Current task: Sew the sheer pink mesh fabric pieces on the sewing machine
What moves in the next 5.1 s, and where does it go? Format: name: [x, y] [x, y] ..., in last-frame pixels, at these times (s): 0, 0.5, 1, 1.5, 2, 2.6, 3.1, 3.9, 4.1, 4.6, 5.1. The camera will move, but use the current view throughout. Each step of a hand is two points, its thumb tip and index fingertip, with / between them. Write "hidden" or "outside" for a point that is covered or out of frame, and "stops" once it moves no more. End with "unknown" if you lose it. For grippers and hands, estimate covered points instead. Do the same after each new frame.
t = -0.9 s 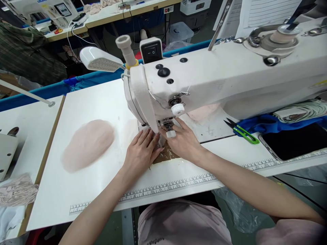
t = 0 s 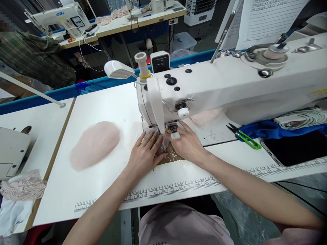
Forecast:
sheer pink mesh piece: [165, 142] [159, 142] [157, 138] [159, 139] [160, 137] [162, 140] [160, 139] [159, 139] [158, 138] [158, 137] [157, 136]
left hand: [165, 152]/[163, 137] [160, 153]/[163, 147] [157, 150]/[163, 147] [163, 138]/[161, 135] [160, 135]/[158, 135] [160, 149]/[166, 142] [159, 149]/[165, 141] [158, 147]/[164, 139] [158, 150]/[166, 143] stops
right hand: [173, 137]/[168, 138] [168, 145]/[162, 142] [169, 143]/[162, 143] [163, 136]/[165, 136] [165, 132]/[169, 136] [170, 144]/[167, 149] [170, 144]/[167, 148] [170, 139]/[167, 144] [167, 141]/[164, 143] [165, 145]/[162, 142] [165, 143]/[162, 139]

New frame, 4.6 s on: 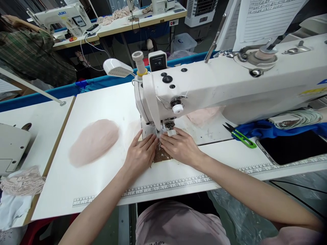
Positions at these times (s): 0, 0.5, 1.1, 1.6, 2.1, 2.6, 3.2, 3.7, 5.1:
sheer pink mesh piece: [156, 135] [155, 133] [154, 131] [151, 128] [152, 154] [158, 158] [150, 161] [151, 176] [151, 166]
left hand: [155, 147]/[161, 139] [156, 148]/[162, 141] [155, 142]/[159, 135] [150, 137]/[152, 128] [148, 172]/[148, 174] [158, 151]/[153, 151] [147, 147]/[145, 148] [153, 175]/[156, 170] [154, 159]/[153, 168]
right hand: [162, 143]/[160, 140] [163, 140]/[160, 137] [162, 139]/[160, 135] [164, 137]/[162, 135] [160, 142]/[161, 144] [165, 163]/[175, 162] [165, 171]/[166, 165] [160, 175]/[160, 166] [169, 154]/[165, 156]

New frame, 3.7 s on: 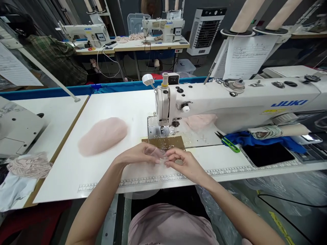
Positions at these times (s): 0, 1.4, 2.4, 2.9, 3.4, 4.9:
sheer pink mesh piece: [157, 163] [158, 156] [142, 158] [132, 175] [106, 165] [106, 134]
left hand: [161, 160]/[162, 160] [161, 150]/[159, 158] [140, 171]/[145, 168] [129, 168]/[133, 152] [90, 162]/[90, 163] [87, 135]/[92, 129]
right hand: [165, 163]/[165, 157] [174, 147]/[170, 149] [146, 146]/[144, 151] [135, 158]/[131, 150] [121, 150]/[118, 143] [122, 133]/[119, 121]

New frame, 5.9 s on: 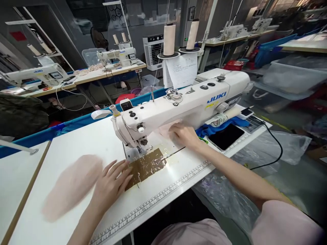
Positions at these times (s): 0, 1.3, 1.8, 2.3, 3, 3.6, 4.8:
sheer pink mesh piece: [169, 131] [145, 175] [147, 180] [145, 172] [146, 173] [146, 173] [142, 171]
left hand: [128, 175]/[133, 168] [151, 176]/[148, 166] [141, 166]/[140, 162] [138, 162]/[136, 161] [139, 164]/[140, 163] [138, 165]/[141, 163] [142, 167]/[143, 159]
right hand: [176, 133]/[168, 133] [143, 170]/[155, 174] [143, 168]/[146, 170] [141, 159]/[143, 162] [144, 158]/[143, 160] [144, 160]/[143, 161] [147, 168]/[148, 168]

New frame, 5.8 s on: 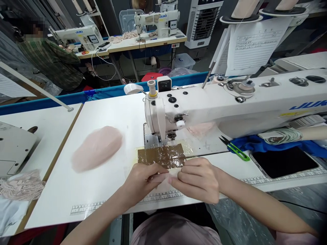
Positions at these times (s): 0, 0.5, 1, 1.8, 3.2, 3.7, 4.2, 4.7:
sheer pink mesh piece: [166, 179] [163, 166] [166, 164] [164, 161] [164, 160] [159, 156] [165, 155] [162, 148]
left hand: [166, 175]/[167, 177] [159, 156]/[156, 146] [159, 162]/[165, 157] [160, 155]/[163, 147] [160, 152]/[163, 143] [157, 182]/[158, 175] [158, 154]/[161, 150] [158, 147]/[154, 156]
right hand: [171, 179]/[172, 183] [162, 149]/[161, 151] [162, 149]/[162, 146] [165, 151]/[163, 147] [167, 147]/[167, 148] [174, 166]/[176, 166] [171, 153]/[166, 153] [169, 143]/[167, 147]

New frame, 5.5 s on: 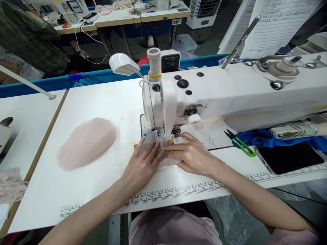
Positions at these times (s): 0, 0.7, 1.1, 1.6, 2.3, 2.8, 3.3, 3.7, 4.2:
sheer pink mesh piece: [165, 154] [163, 146] [162, 147] [162, 143] [159, 140] stops
left hand: [156, 159]/[165, 151] [155, 146]/[161, 138] [156, 153]/[164, 148] [156, 154]/[163, 147] [156, 151]/[162, 145] [154, 151]/[160, 146] [152, 145]/[155, 144] [154, 144]/[159, 141] [152, 143]/[158, 139]
right hand: [174, 155]/[167, 157] [171, 142]/[166, 144] [168, 147]/[166, 150] [167, 148]/[166, 150] [168, 143]/[164, 143] [168, 144]/[163, 144] [167, 142]/[162, 142] [167, 140]/[165, 144] [168, 138]/[164, 142]

